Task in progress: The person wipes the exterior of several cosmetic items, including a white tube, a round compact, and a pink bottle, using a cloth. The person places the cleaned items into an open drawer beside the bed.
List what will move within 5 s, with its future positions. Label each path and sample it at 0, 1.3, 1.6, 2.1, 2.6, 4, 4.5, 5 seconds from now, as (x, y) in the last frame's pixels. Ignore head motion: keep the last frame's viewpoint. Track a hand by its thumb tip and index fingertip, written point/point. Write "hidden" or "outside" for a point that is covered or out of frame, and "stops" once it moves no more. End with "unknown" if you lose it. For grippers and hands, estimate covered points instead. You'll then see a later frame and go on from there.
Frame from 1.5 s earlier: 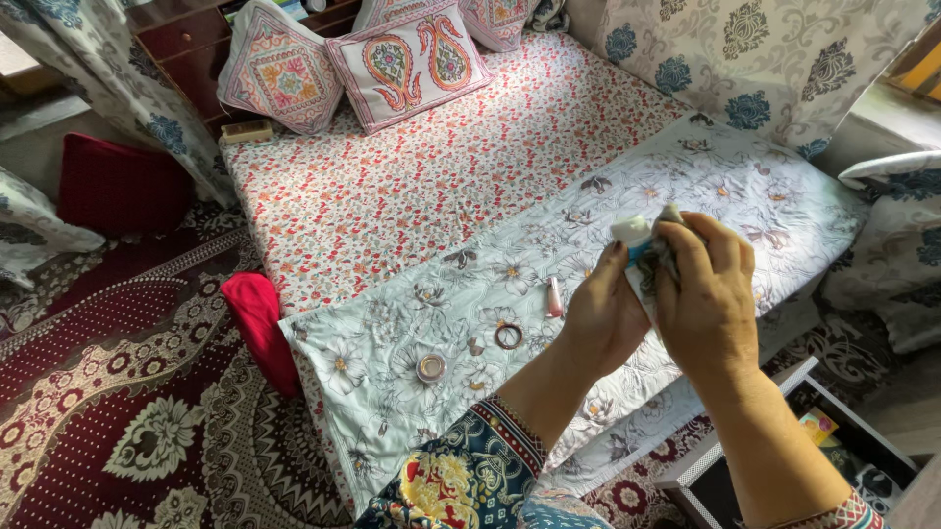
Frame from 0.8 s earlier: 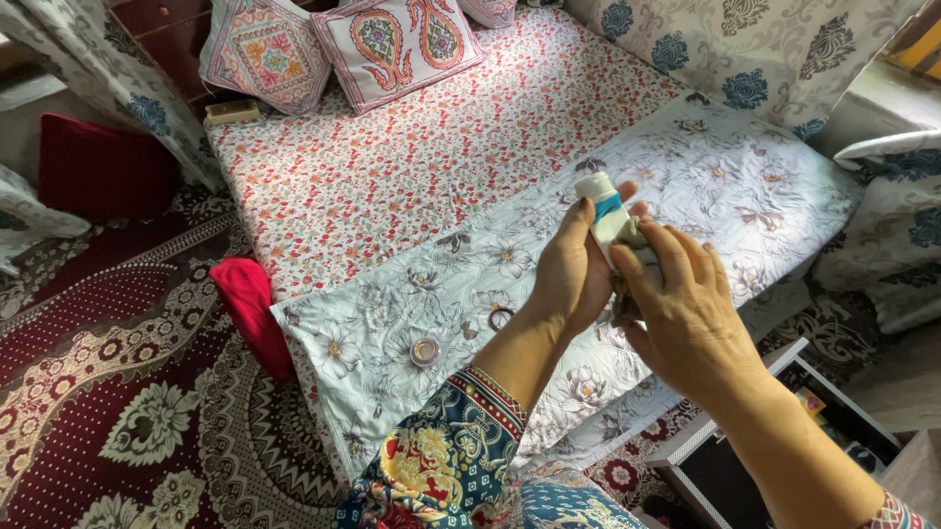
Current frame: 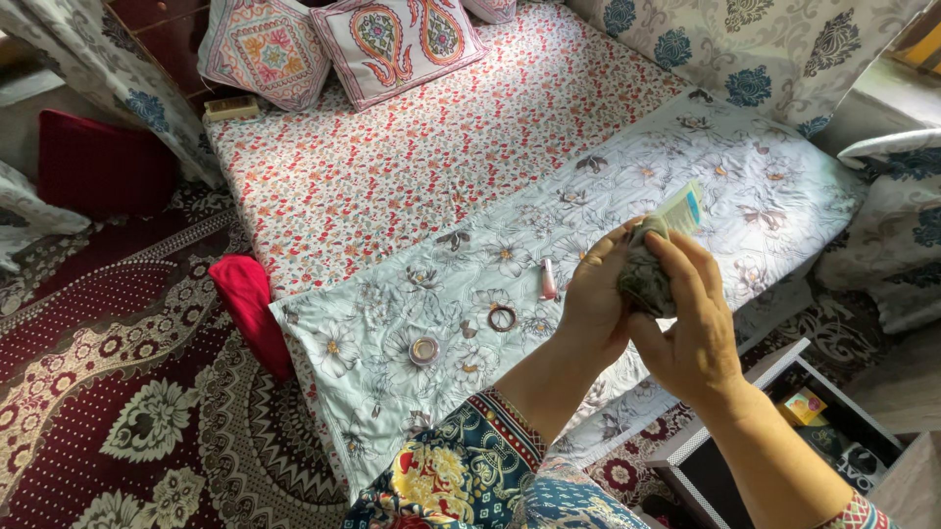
white tube with blue band: (665, 220) (682, 238) (668, 238) (666, 255) (655, 245) (630, 216) (631, 214) (617, 221)
grey-green wiping cloth: (647, 273) (715, 243) (699, 242) (722, 233) (703, 218) (665, 232) (674, 227) (656, 221)
left hand: (623, 234)/(648, 223) (647, 245)/(667, 228) (662, 262)/(671, 235) (645, 291)/(646, 212) (640, 287)/(636, 204) (584, 232)/(609, 212) (586, 233)/(608, 213) (577, 237)/(595, 218)
right hand: (647, 306)/(659, 237) (715, 262)/(722, 212) (698, 268)/(716, 202) (715, 254)/(704, 198) (694, 247)/(686, 193) (664, 261)/(659, 201) (677, 250)/(668, 189) (662, 246)/(650, 186)

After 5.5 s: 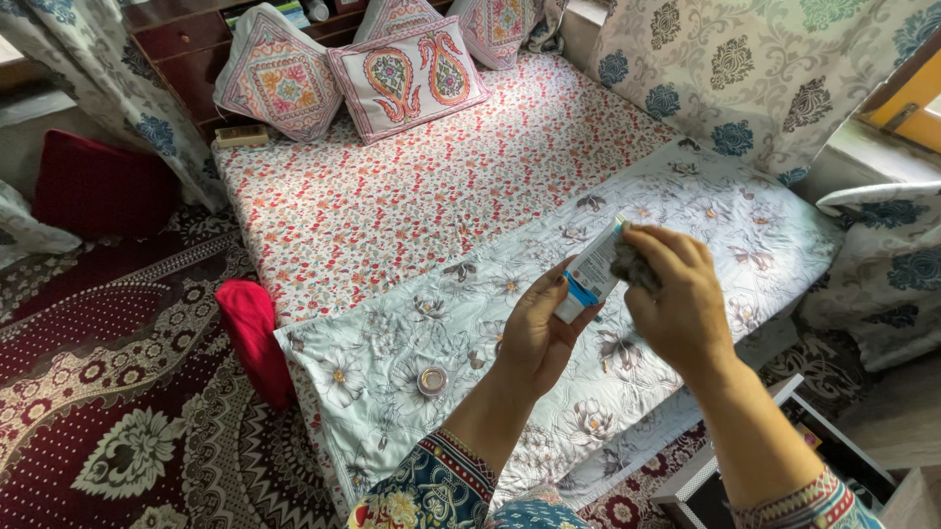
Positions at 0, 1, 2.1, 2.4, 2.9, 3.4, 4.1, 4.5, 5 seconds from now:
white tube with blue band: (593, 267) (534, 294) (570, 290) (560, 314) (557, 318) (561, 310) (600, 311) (615, 304) (658, 301)
grey-green wiping cloth: (632, 264) (556, 297) (538, 332) (583, 313) (573, 325) (585, 313) (621, 305) (652, 267) (709, 276)
left hand: (557, 286)/(573, 266) (505, 307)/(525, 285) (543, 336)/(541, 285) (550, 352)/(548, 296) (550, 355)/(550, 302) (546, 338)/(543, 294) (594, 334)/(598, 273) (620, 315)/(601, 234) (652, 327)/(640, 238)
right hand: (638, 287)/(622, 232) (563, 317)/(544, 274) (548, 359)/(534, 306) (587, 338)/(579, 278) (577, 350)/(565, 294) (587, 345)/(579, 297) (622, 333)/(616, 282) (637, 317)/(628, 282) (684, 315)/(676, 273)

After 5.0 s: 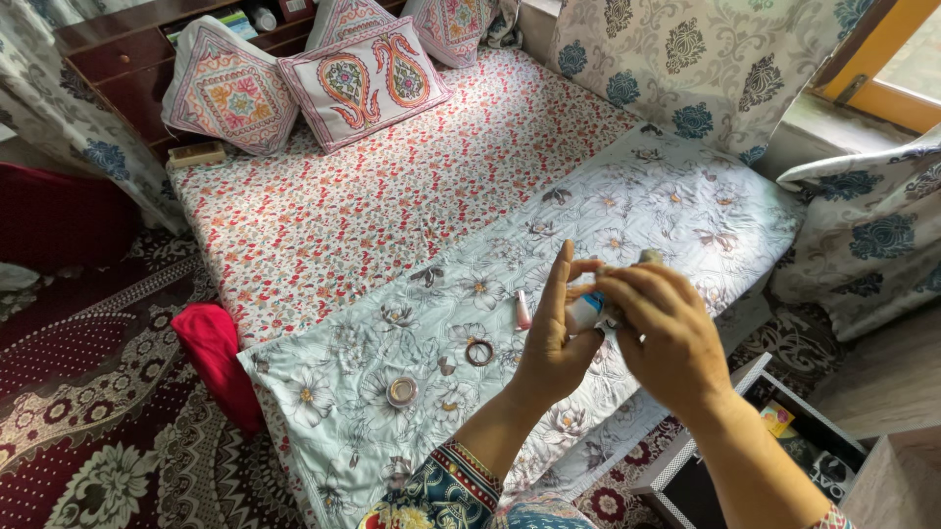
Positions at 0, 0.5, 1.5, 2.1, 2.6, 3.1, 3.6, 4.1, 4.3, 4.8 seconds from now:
white tube with blue band: (591, 307) (598, 303) (629, 284) (641, 292) (695, 290) (737, 343) (807, 429) (870, 471) (846, 491) outside
grey-green wiping cloth: (635, 279) (636, 298) (679, 279) (693, 282) (748, 292) (845, 411) (870, 527) outside outside outside
left hand: (590, 334)/(568, 246) (587, 307)/(592, 278) (594, 288)/(602, 274) (600, 296)/(612, 288) (648, 292)/(664, 286) (689, 323)/(698, 309) (812, 391)/(802, 346) (894, 422)/(878, 385) (872, 435)/(853, 412) (785, 484)/(778, 479)
right hand: (617, 320)/(602, 279) (632, 337)/(625, 285) (647, 325)/(639, 280) (644, 326)/(643, 294) (672, 340)/(671, 295) (892, 400)/(885, 387) (887, 474)/(888, 456) (892, 511)/(873, 499) (860, 527)/(842, 517) outside

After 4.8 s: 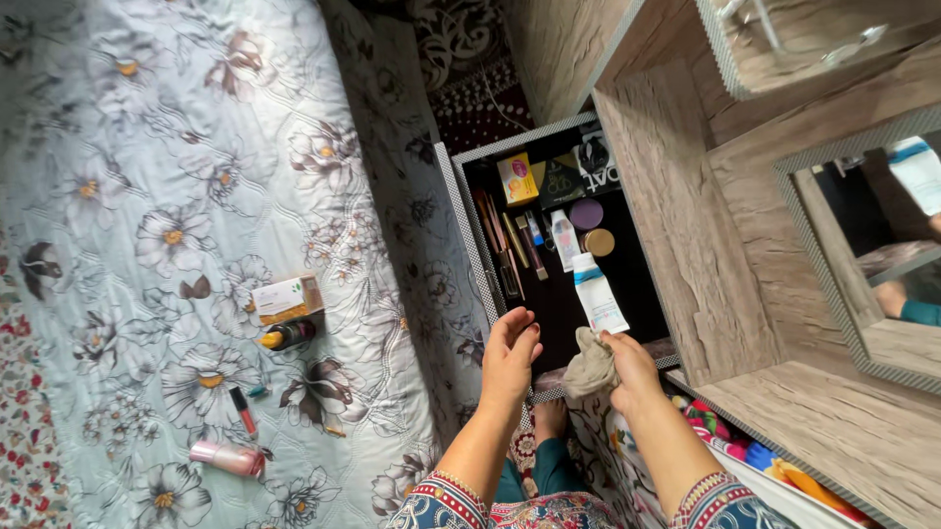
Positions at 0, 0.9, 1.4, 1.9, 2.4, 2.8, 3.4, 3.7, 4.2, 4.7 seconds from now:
white tube with blue band: (598, 297) (559, 277) (555, 272) (545, 275) stops
grey-green wiping cloth: (588, 367) (557, 323) (556, 318) (559, 320) (556, 326) (518, 333) (360, 458) outside outside outside
left hand: (532, 328)/(525, 311) (546, 311)/(545, 301) (545, 311)/(544, 302) (547, 310)/(545, 301) (540, 321)/(538, 312) (508, 349)/(497, 330) (361, 474)/(352, 457) outside outside outside
right hand: (602, 333)/(595, 331) (564, 303)/(559, 305) (561, 298)/(558, 304) (565, 301)/(568, 298) (565, 303)/(568, 298) (532, 303)/(521, 302) (350, 451)/(345, 428) outside outside outside

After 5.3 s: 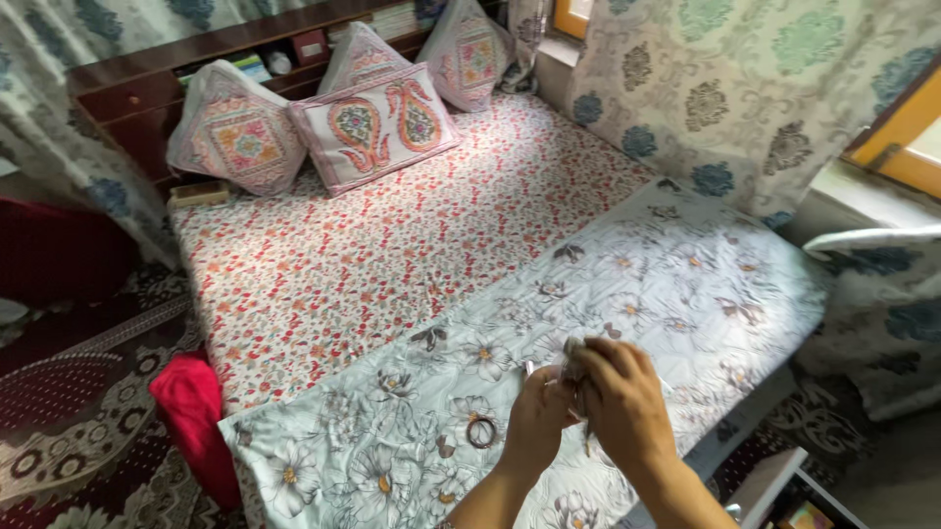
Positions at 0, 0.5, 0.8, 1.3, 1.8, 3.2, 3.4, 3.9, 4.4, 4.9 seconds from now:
grey-green wiping cloth: (576, 360) (674, 339) (685, 350) (711, 426) (771, 438) (734, 460) (762, 456) (798, 481) (804, 508) (707, 488)
round clear compact: (559, 385) (635, 362) (648, 368) (690, 386) (726, 435) (703, 417) (728, 427) (768, 445) (761, 473) (666, 466)
left hand: (560, 381)/(572, 375) (616, 360)/(625, 350) (629, 367)/(641, 352) (664, 383)/(681, 374) (718, 439)/(720, 413) (708, 451)/(698, 402) (734, 461)/(708, 405) (770, 467)/(758, 418) (772, 494)/(753, 444) (687, 491)/(658, 436)
right hand: (587, 381)/(579, 348) (666, 368)/(666, 336) (686, 372)/(687, 339) (714, 433)/(716, 393) (770, 453)/(777, 413) (767, 404)/(740, 382) (786, 408)/(771, 387) (823, 433)/(808, 410) (820, 456)/(812, 427) (720, 452)/(705, 416)

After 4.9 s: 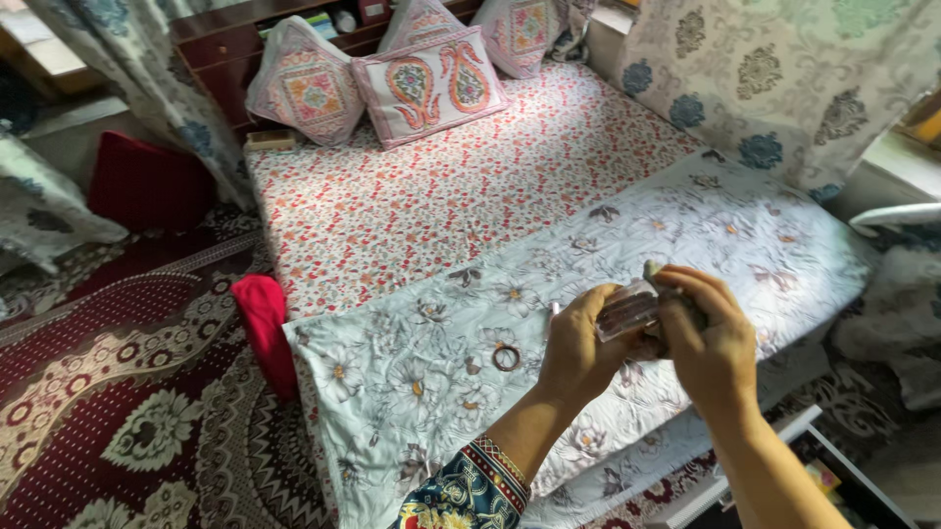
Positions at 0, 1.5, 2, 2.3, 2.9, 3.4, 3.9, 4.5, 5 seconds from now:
grey-green wiping cloth: (654, 326) (551, 314) (566, 316) (576, 314) (583, 320) (582, 330) (588, 332) (569, 298) (513, 304)
round clear compact: (626, 310) (526, 296) (542, 296) (538, 300) (544, 303) (537, 306) (546, 303) (546, 309) (530, 288)
left hand: (639, 329)/(625, 294) (532, 322)/(519, 282) (552, 315)/(543, 273) (550, 326)/(539, 281) (552, 328)/(543, 283) (548, 333)/(537, 288) (556, 331)/(549, 289) (531, 301)/(554, 290) (497, 279)/(526, 282)
right hand: (667, 300)/(661, 275) (562, 276)/(554, 259) (580, 279)/(573, 260) (592, 275)/(583, 258) (594, 286)/(589, 262) (602, 285)/(587, 269) (604, 285)/(592, 266) (570, 303)/(581, 268) (522, 324)/(512, 295)

